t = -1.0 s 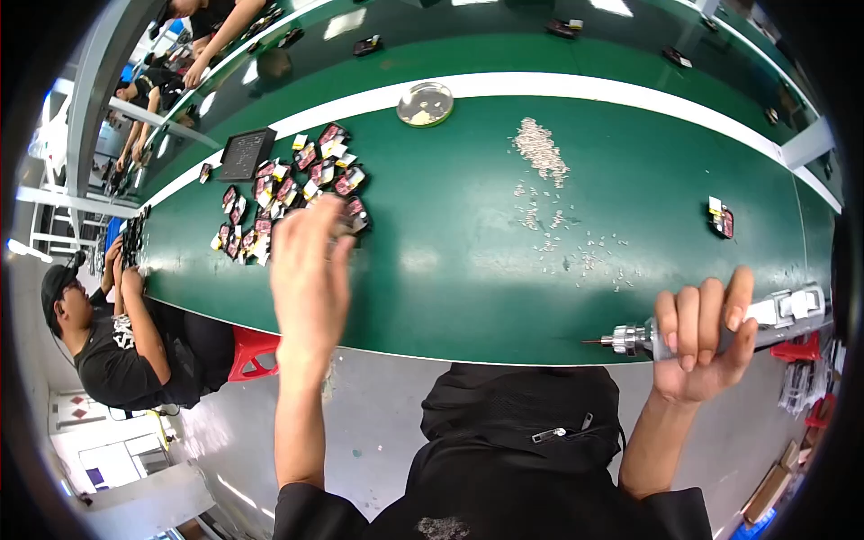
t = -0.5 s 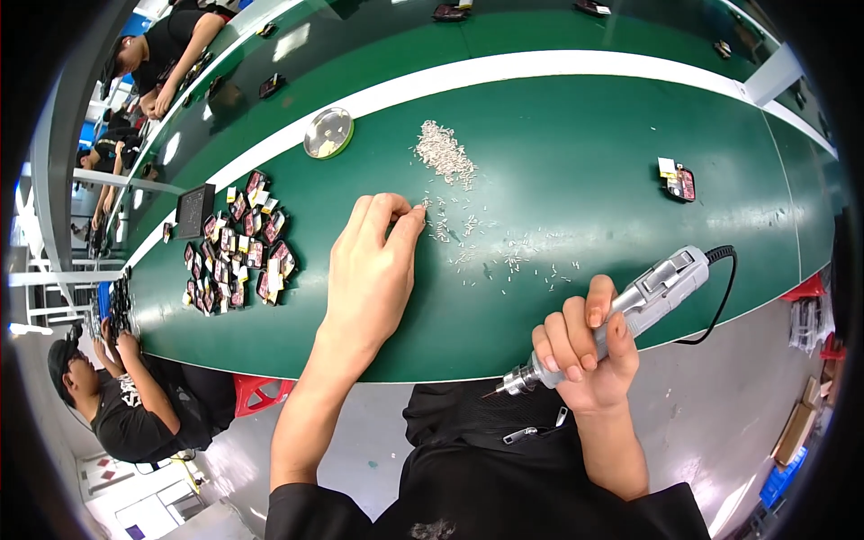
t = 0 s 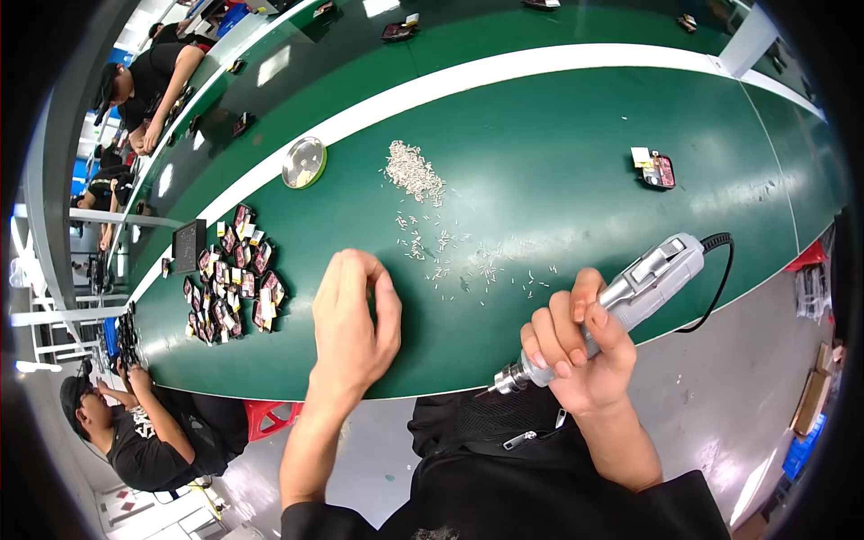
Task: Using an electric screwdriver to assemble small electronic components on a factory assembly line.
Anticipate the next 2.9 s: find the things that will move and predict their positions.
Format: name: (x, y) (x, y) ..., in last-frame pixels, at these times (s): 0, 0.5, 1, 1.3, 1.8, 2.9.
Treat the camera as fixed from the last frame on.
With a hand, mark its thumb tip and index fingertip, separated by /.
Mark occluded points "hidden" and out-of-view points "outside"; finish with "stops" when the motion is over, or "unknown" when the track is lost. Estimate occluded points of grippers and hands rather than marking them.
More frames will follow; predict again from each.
silver electric screwdriver: (603, 315) (614, 334) (623, 354) (624, 322) (579, 317) hidden
small black and pink electronic component: (243, 123) (243, 123) (243, 123) (243, 123) (214, 145) (435, 330)
tiny silver screw: (423, 289) (462, 377) (483, 376) (475, 361) (440, 394) hidden
left hand: (382, 280)/(380, 283) (454, 377)/(465, 375) (476, 371)/(474, 375) (474, 355)/(476, 357) (227, 150)/(213, 150) (423, 360)/(452, 319)
right hand: (605, 304)/(588, 313) (704, 283)/(667, 306) (710, 310)/(672, 333) (685, 278)/(661, 287) (570, 304)/(567, 311) unknown

